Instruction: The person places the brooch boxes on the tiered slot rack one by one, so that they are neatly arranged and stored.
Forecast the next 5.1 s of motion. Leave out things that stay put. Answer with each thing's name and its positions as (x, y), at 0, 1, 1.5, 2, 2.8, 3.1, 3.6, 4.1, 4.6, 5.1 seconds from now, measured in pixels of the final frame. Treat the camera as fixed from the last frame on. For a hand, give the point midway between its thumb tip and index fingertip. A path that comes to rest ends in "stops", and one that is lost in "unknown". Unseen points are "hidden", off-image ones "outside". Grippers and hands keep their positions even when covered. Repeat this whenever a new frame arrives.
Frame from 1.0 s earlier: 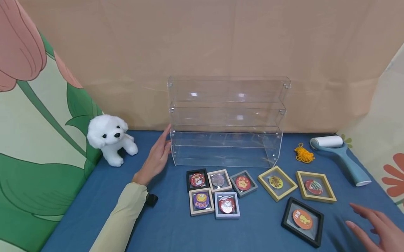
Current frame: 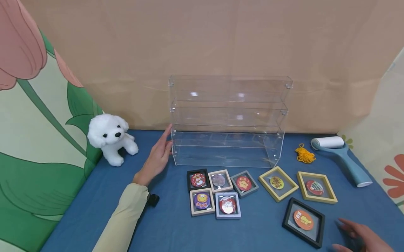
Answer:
black box with orange thumbs-up brooch: (304, 221) (305, 221) (306, 222) (306, 223) (295, 215) (281, 204) (258, 187) (244, 173) (230, 159) (218, 147)

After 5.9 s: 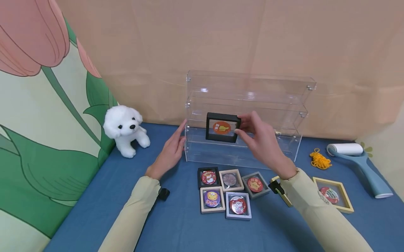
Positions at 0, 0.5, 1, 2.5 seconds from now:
black box with orange thumbs-up brooch: (222, 127) (216, 117) (212, 107) (203, 95)
right hand: (235, 125) (228, 114) (224, 103) (211, 90)

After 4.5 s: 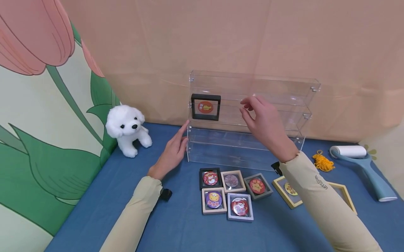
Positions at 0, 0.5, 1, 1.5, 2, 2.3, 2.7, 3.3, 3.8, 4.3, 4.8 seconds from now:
right hand: (238, 108) (256, 129) (277, 152) (311, 174) (342, 189) (362, 197) (371, 207) (369, 212) (357, 213) (349, 204) (344, 199)

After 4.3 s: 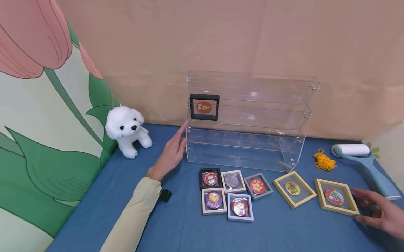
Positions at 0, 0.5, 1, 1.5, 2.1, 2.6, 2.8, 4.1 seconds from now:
yellow box with red Christmas tree brooch: (336, 197) (336, 197) (337, 197) (342, 201) (344, 202) (345, 204) (347, 203) (317, 179)
right hand: (351, 204) (346, 198) (347, 198) (353, 202) (355, 198) (359, 199) (361, 199) (338, 178)

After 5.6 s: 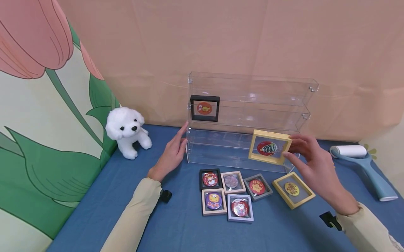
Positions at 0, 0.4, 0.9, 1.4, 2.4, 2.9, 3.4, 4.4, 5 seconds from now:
yellow box with red Christmas tree brooch: (269, 148) (258, 139) (248, 126) (241, 114) (237, 94) (237, 92) (235, 103) (233, 111) (233, 111)
right hand: (285, 146) (274, 136) (263, 122) (255, 110) (249, 89) (249, 88) (246, 99) (251, 100) (266, 121)

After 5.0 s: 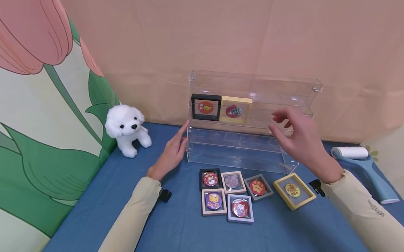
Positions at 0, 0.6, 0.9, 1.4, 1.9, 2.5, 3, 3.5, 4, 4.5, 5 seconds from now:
right hand: (269, 122) (292, 157) (301, 174) (306, 195) (313, 205) (309, 208) (302, 203) (301, 202) (305, 200) (308, 197) (311, 193)

